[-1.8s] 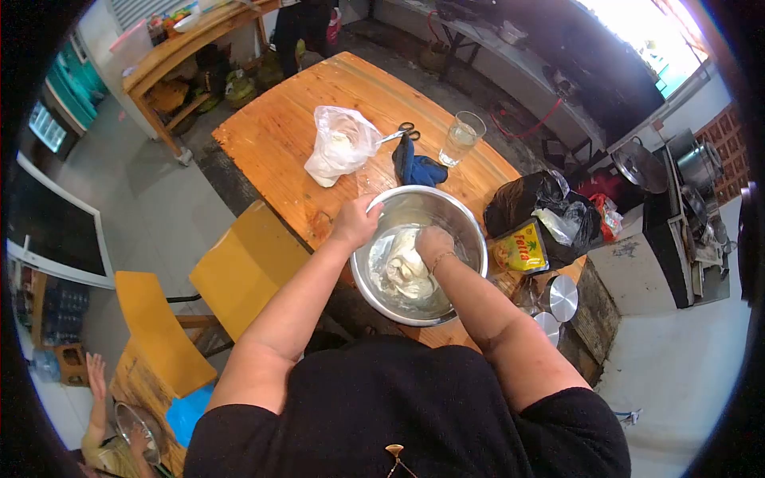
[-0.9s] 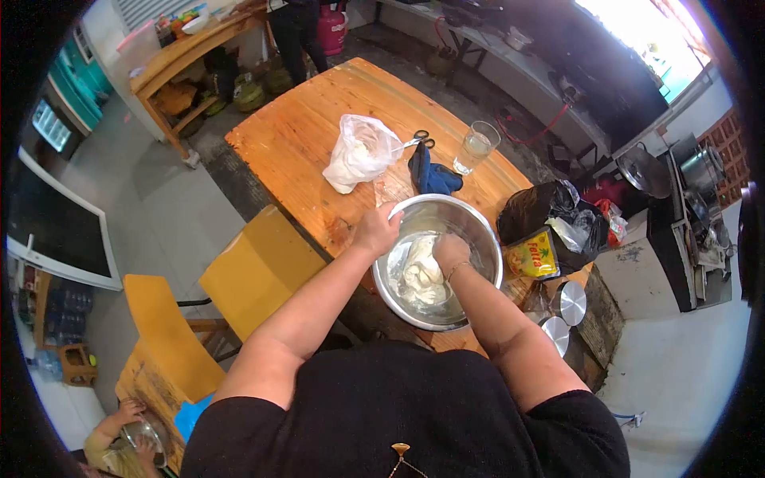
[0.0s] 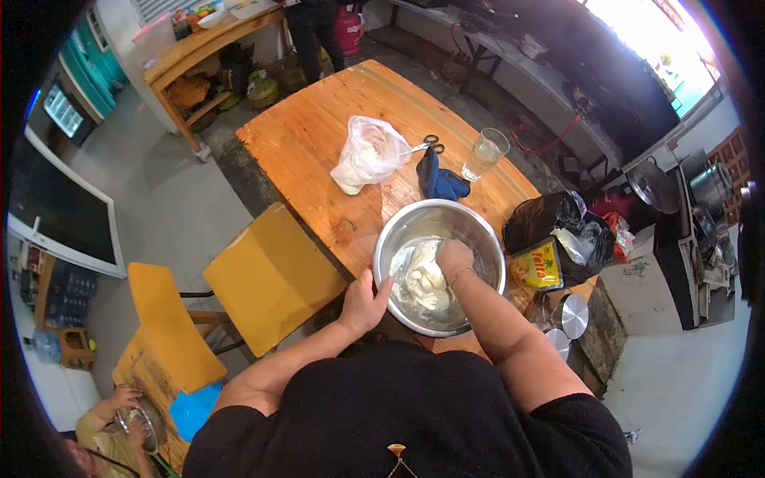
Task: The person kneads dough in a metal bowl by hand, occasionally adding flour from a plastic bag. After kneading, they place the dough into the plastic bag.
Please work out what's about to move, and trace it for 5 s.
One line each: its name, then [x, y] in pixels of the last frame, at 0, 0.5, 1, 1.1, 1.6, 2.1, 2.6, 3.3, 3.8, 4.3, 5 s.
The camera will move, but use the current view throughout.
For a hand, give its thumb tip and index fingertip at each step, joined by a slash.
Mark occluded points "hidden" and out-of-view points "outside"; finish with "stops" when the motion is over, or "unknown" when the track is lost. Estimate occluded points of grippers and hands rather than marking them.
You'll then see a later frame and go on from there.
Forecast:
stainless steel mixing bowl: [439, 268] [439, 268] [439, 269] [434, 272] [432, 274] [434, 278] [433, 284] [438, 282] [436, 280] [438, 278] [443, 280]
lump of white dough: [426, 277] [426, 278] [423, 278] [421, 281] [419, 278] [400, 293] [402, 270] [420, 266] [457, 228] [426, 269] [404, 279]
left hand: [392, 276]/[381, 277] [364, 230]/[354, 243] [409, 211]/[406, 209] [408, 212]/[405, 210] [407, 209]/[398, 210] [407, 207]/[400, 209] [407, 209]/[401, 210] [403, 212]/[406, 208] stops
right hand: [443, 244]/[445, 249] [442, 243]/[444, 249] [442, 247]/[446, 254] [440, 256]/[446, 258] [439, 232]/[434, 247] [404, 300]/[413, 290] [410, 258]/[413, 253] [437, 253]/[437, 254] [454, 240]/[465, 231] [461, 263]/[464, 272] [401, 299]/[408, 300]

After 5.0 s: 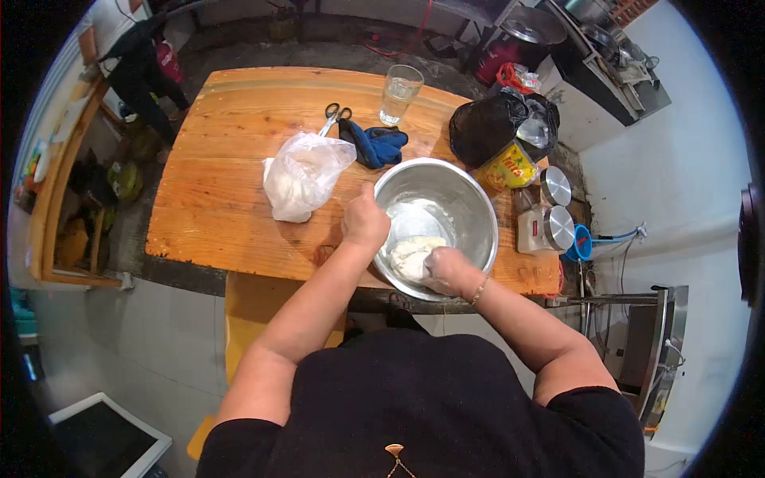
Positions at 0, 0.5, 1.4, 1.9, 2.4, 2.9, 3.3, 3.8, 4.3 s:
lump of white dough: [415, 258] [405, 241] [406, 240] [431, 255] [408, 227] [420, 207] [406, 227] [396, 233] [422, 265]
right hand: [427, 277]/[432, 272] [410, 244]/[415, 238] [382, 208]/[381, 206] [443, 257]/[438, 240] [408, 199]/[404, 194] [428, 200]/[428, 184] [411, 232]/[407, 224] [388, 186]/[394, 195] [440, 267]/[430, 255]

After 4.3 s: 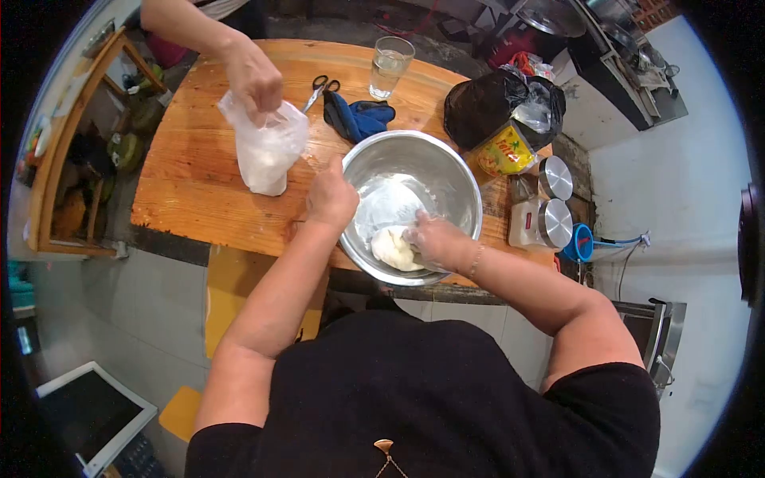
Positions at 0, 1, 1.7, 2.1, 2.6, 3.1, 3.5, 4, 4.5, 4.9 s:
stainless steel mixing bowl: [410, 208] [410, 212] [420, 228] [419, 226] [418, 228] [413, 232] [414, 235] [413, 236] [414, 234] [414, 230]
lump of white dough: [397, 249] [411, 218] [423, 244] [399, 239] [414, 223] [418, 209] [398, 232] [388, 276] [392, 251] [392, 225]
left hand: [343, 180]/[342, 168] [345, 186]/[343, 171] [359, 198]/[353, 185] [358, 197]/[354, 182] [357, 199]/[353, 182] [341, 216]/[338, 196] [340, 219]/[338, 204] stops
right hand: [416, 253]/[407, 238] [418, 185]/[430, 189] [432, 234]/[419, 225] [403, 228]/[395, 218] [412, 211]/[408, 199] [434, 231]/[428, 206] [408, 212]/[413, 216] [399, 276]/[385, 262] [394, 248]/[394, 241] [386, 195]/[392, 196]

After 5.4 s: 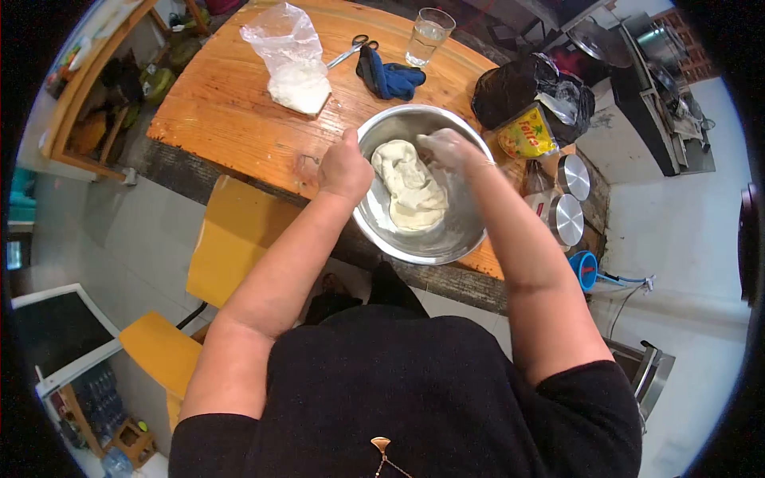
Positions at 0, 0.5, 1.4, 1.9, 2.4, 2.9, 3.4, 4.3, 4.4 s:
stainless steel mixing bowl: [423, 184] [421, 177] [419, 170] [419, 170] [420, 170] [427, 167] stops
lump of white dough: [409, 186] [425, 204] [403, 175] [395, 170] [406, 216] [406, 196] [393, 173] [425, 214] [418, 203]
left hand: [356, 152]/[353, 137] [350, 150]/[350, 137] [349, 147]/[343, 136] [349, 147]/[343, 133] [354, 129]/[348, 140] [365, 126]/[359, 137] [362, 129]/[354, 139] stops
right hand: [418, 143]/[428, 149] [435, 205]/[433, 204] [380, 156]/[382, 164] [416, 133]/[416, 151] [406, 209]/[403, 200] [402, 183]/[401, 180] [391, 146]/[393, 147] [430, 213]/[422, 207] [425, 200]/[420, 192]

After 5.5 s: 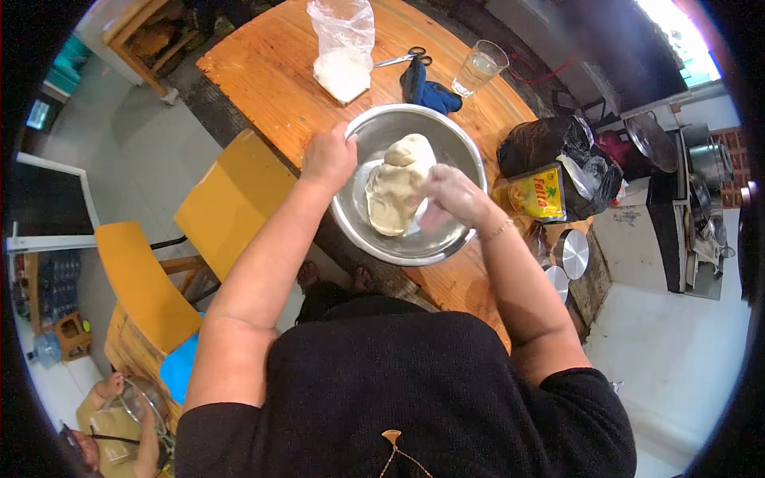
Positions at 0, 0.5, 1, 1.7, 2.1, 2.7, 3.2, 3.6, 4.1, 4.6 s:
lump of white dough: [398, 185] [389, 196] [387, 217] [376, 178] [371, 171] [371, 190] [368, 202] [386, 180] [392, 180] [373, 220]
left hand: [355, 133]/[346, 130] [360, 129]/[353, 125] [362, 133]/[356, 130] [363, 133]/[358, 126] [360, 131]/[356, 124] [360, 131]/[356, 123] [362, 135]/[359, 125] [364, 136]/[362, 126] [364, 133]/[362, 124] [360, 134]/[358, 121]
right hand: [426, 166]/[417, 169] [390, 142]/[400, 144] [402, 235]/[423, 228] [367, 183]/[374, 189] [382, 166]/[380, 188] [362, 182]/[383, 174] [368, 194]/[372, 194] [408, 154]/[407, 157] [419, 153]/[426, 171] [370, 211]/[367, 200]

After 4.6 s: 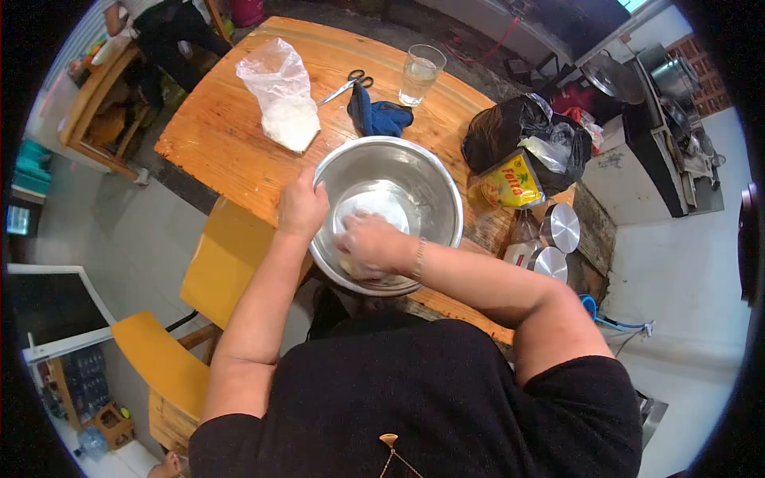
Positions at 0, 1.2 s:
lump of white dough: [357, 261] [374, 227]
left hand: [321, 182]/[317, 170] [328, 167]/[324, 158]
right hand: [352, 254]/[347, 243] [388, 237]/[394, 231]

